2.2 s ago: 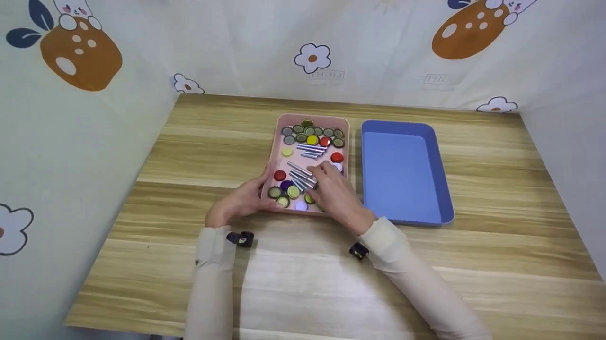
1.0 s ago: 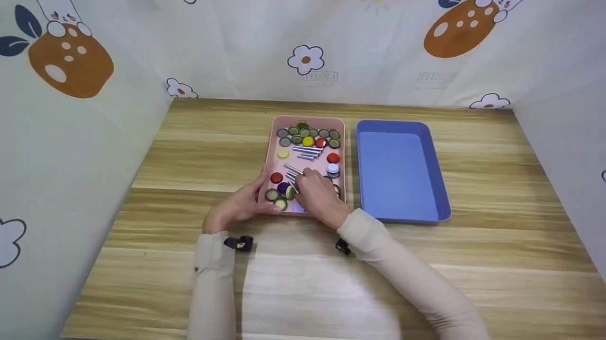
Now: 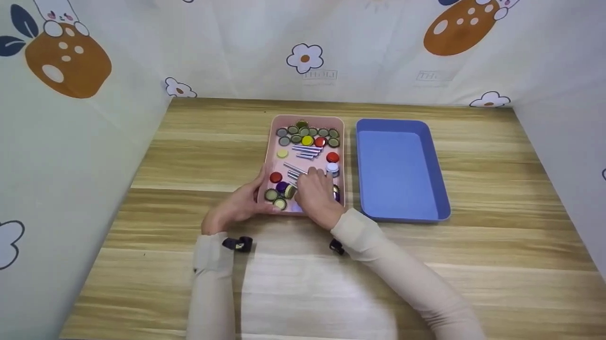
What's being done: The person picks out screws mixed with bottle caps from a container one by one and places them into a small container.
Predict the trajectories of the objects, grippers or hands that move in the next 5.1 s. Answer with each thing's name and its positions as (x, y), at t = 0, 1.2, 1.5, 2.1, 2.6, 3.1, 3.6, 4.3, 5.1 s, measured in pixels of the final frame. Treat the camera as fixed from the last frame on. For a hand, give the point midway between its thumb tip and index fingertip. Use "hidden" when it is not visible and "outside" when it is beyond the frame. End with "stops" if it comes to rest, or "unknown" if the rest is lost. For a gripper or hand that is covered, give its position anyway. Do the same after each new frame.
short silver screw: hidden (304, 172) (318, 166) (360, 135) (380, 133) (387, 130) (386, 132) (384, 137) (385, 138)
right hand: (300, 192) (307, 178) (320, 170) (361, 138) (384, 134) (392, 133) (392, 137) (390, 140) (387, 141)

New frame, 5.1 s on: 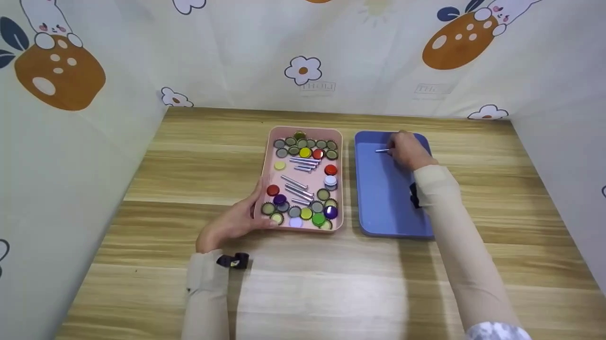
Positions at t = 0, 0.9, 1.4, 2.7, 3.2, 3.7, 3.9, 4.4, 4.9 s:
right hand: (385, 153) (390, 147) (376, 143) (331, 158) (310, 177) (300, 190) (299, 193) (297, 201) (299, 205)

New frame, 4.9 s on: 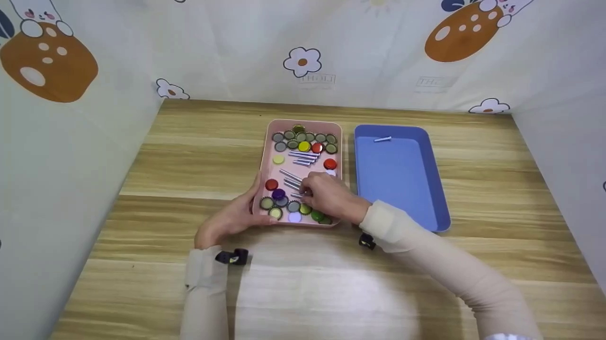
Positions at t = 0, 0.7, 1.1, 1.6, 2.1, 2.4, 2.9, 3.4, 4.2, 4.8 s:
short silver screw: (298, 196) (299, 197) (299, 197) (298, 198) (302, 193) (308, 189) (323, 178) (337, 165) (361, 153) (368, 144)
right hand: (298, 200) (304, 203) (305, 202) (305, 202) (302, 195) (310, 190) (324, 181) (337, 168) (364, 153) (371, 144)

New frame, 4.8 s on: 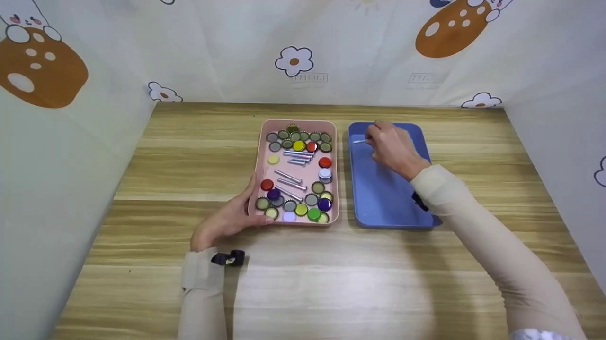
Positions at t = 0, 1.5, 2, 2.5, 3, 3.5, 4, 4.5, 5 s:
short silver screw: (362, 142) (374, 139) stops
right hand: (365, 142) (378, 142) (376, 141) (379, 142) (379, 141) (380, 139) (374, 136) (373, 138) (369, 144)

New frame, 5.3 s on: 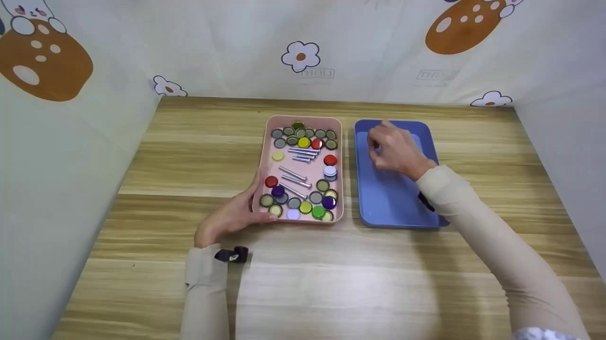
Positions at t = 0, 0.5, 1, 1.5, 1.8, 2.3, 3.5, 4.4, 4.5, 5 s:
right hand: (369, 148) (357, 157) (346, 161) (330, 168) (323, 170) (313, 180) (298, 195) (295, 199) stops

